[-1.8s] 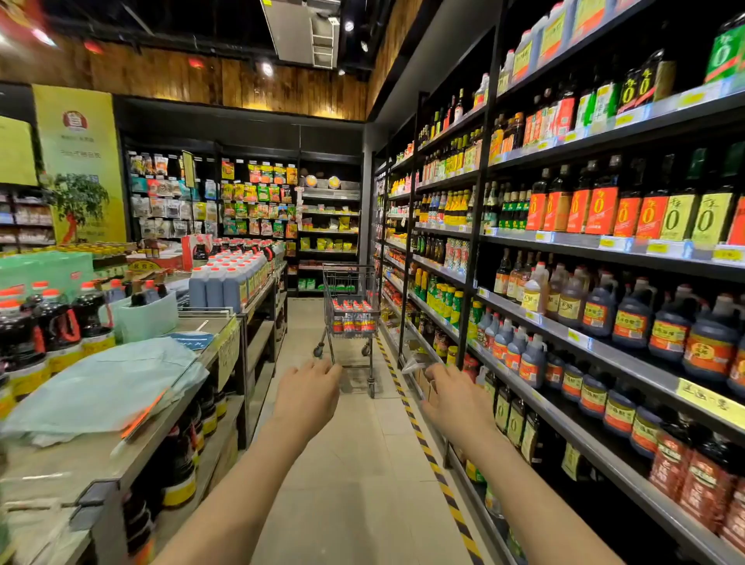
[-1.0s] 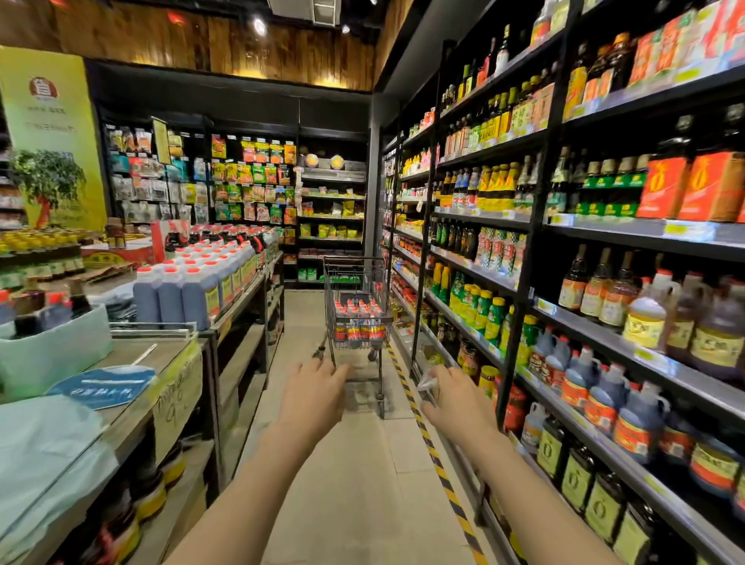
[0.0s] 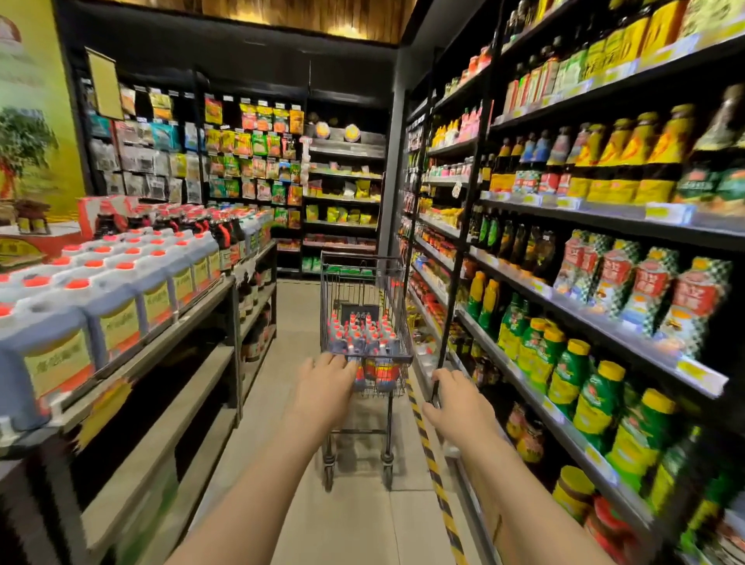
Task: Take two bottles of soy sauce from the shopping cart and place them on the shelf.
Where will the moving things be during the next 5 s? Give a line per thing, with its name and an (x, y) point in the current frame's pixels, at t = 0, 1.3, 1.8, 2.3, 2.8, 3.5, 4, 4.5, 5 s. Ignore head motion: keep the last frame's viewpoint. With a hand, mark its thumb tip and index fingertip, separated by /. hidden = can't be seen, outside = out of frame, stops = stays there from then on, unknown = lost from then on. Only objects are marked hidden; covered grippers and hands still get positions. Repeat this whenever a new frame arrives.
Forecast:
soy sauce bottle with red label: (354, 367) (354, 367) (354, 369) (353, 381) (351, 368) (372, 300) (404, 263) (447, 253) (504, 272)
soy sauce bottle with red label: (384, 366) (384, 366) (384, 368) (387, 378) (386, 368) (405, 307) (449, 268) (499, 262) (557, 299)
left hand: (351, 378)/(353, 361) (359, 329)/(357, 322) (361, 359)/(347, 359) (362, 372)/(344, 372) (362, 359)/(345, 357) (383, 294)/(365, 290) (408, 256)/(395, 252) (441, 244)/(441, 238) (486, 257)/(506, 253)
right hand: (421, 396)/(431, 376) (388, 331)/(391, 327) (375, 360)/(389, 362) (377, 374)/(389, 372) (376, 360)/(391, 362) (392, 300)/(408, 299) (436, 262)/(450, 260) (476, 250)/(499, 254) (528, 277)/(562, 287)

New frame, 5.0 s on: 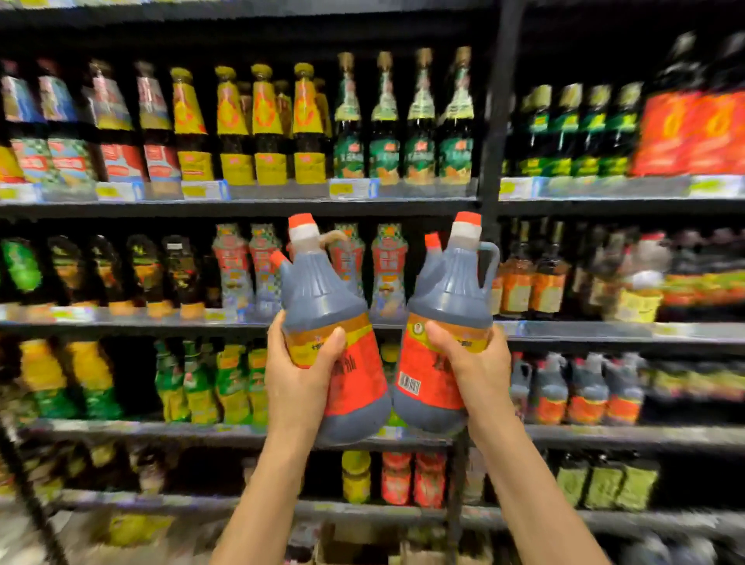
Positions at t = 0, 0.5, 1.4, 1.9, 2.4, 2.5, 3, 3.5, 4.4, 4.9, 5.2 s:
soy sauce bottle with red label: (329, 334) (710, 338) outside outside outside outside outside outside outside outside outside
soy sauce bottle with red label: (445, 330) outside outside outside hidden hidden outside outside outside outside outside
left hand: (339, 333)/(299, 301) outside/(651, 293) outside outside outside outside outside outside outside outside outside
right hand: (418, 325)/(455, 313) outside outside outside unknown

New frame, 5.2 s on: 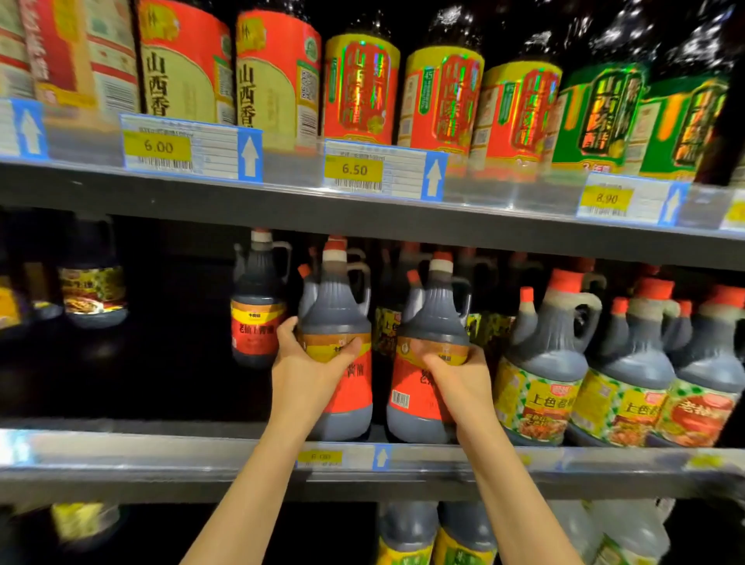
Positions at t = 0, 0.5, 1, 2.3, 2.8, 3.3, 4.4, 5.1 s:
soy sauce bottle with red label: (335, 346) (338, 344) (340, 348) (350, 353) (352, 362) hidden hidden hidden
soy sauce bottle with red label: (428, 353) (429, 352) (434, 356) (439, 359) (456, 375) hidden hidden hidden
left hand: (355, 339)/(300, 314) (365, 361)/(302, 316) (365, 365)/(305, 315) (370, 386)/(306, 322) (206, 430)/(188, 387) unknown
right hand: (410, 351)/(443, 343) (397, 360)/(447, 339) (402, 372)/(460, 340) (409, 387)/(477, 334) (313, 432)/(338, 402) unknown

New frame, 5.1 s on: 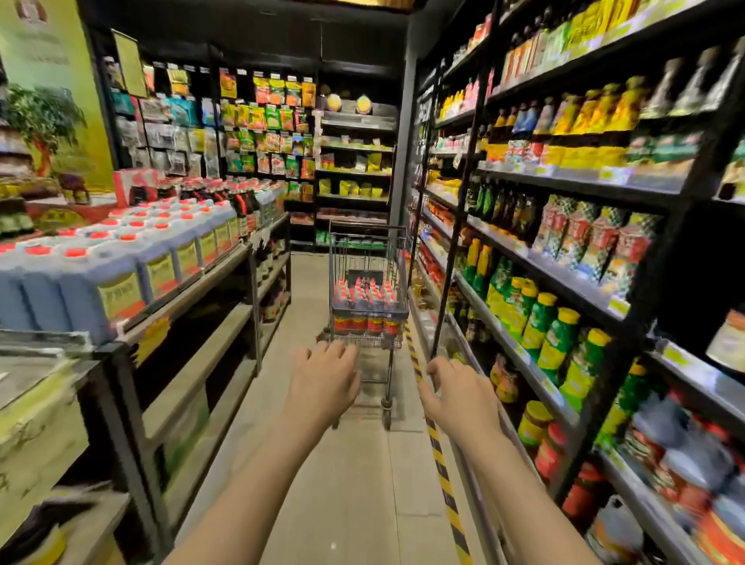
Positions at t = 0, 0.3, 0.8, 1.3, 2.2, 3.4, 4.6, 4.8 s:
left hand: (350, 394)/(342, 374) (359, 333)/(355, 322) (367, 292)/(363, 285) (362, 293)/(361, 285) (379, 319)/(370, 318) (383, 315)/(370, 315) (377, 315)/(362, 319) (375, 313)/(362, 315)
right hand: (419, 375)/(428, 368) (412, 317)/(418, 313) (402, 281)/(406, 280) (386, 281)/(390, 281) (384, 322)/(395, 322) (383, 317)/(398, 320) (376, 315)/(389, 315) (378, 308)/(391, 309)

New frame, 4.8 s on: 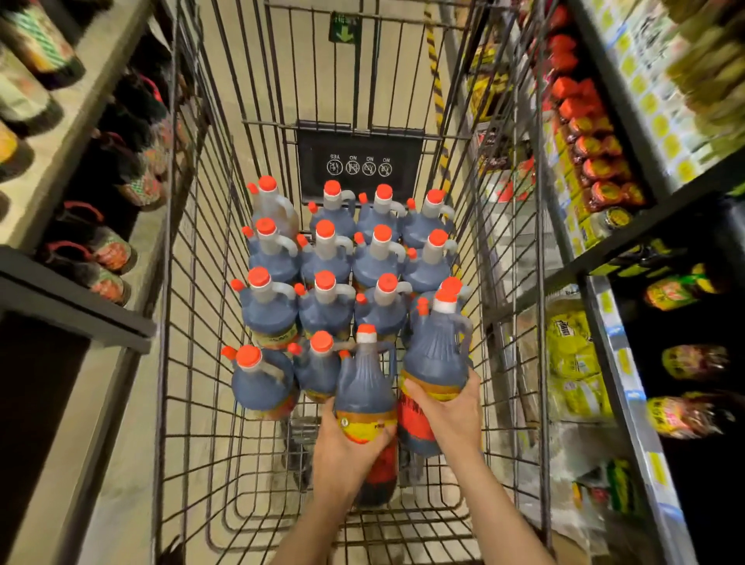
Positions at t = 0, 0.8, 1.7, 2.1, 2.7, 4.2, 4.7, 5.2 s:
soy sauce bottle with red label: (367, 414) (421, 305) hidden hidden hidden hidden hidden hidden
soy sauce bottle with red label: (434, 368) (596, 288) hidden hidden hidden hidden hidden hidden
left hand: (394, 425)/(345, 393) (456, 303)/(378, 261) unknown
right hand: (406, 383)/(451, 361) (559, 274)/(614, 261) unknown

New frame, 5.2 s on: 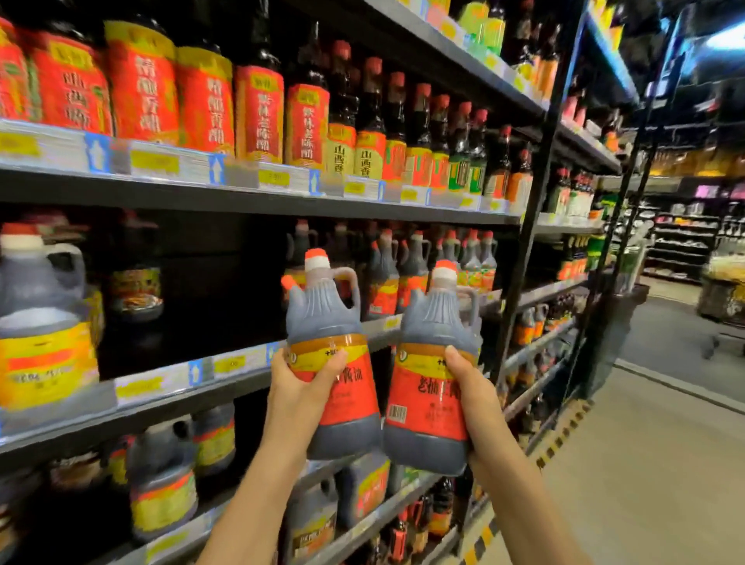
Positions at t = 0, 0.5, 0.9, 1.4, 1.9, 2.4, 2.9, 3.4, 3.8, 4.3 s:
soy sauce bottle with red label: (331, 359) (307, 295) (283, 287) (282, 289) (282, 291) (286, 289) (296, 288) stops
soy sauce bottle with red label: (432, 373) (382, 295) (347, 277) (337, 278) (343, 281) (344, 280) (347, 279) (351, 279) (371, 273) hidden
left hand: (349, 350)/(315, 340) (329, 276)/(295, 285) (297, 273)/(259, 272) (303, 291)/(257, 275) (306, 305)/(255, 281) (310, 306)/(261, 279) (318, 304)/(274, 278) (322, 303)/(275, 276) (295, 354)/(280, 337) outside
right hand: (437, 355)/(423, 356) (383, 280)/(366, 290) (347, 262)/(337, 273) (330, 280)/(342, 265) (338, 294)/(344, 276) (329, 301)/(356, 272) (337, 298)/(359, 266) (342, 298)/(363, 267) (354, 313)/(352, 296) (103, 545)/(74, 487)

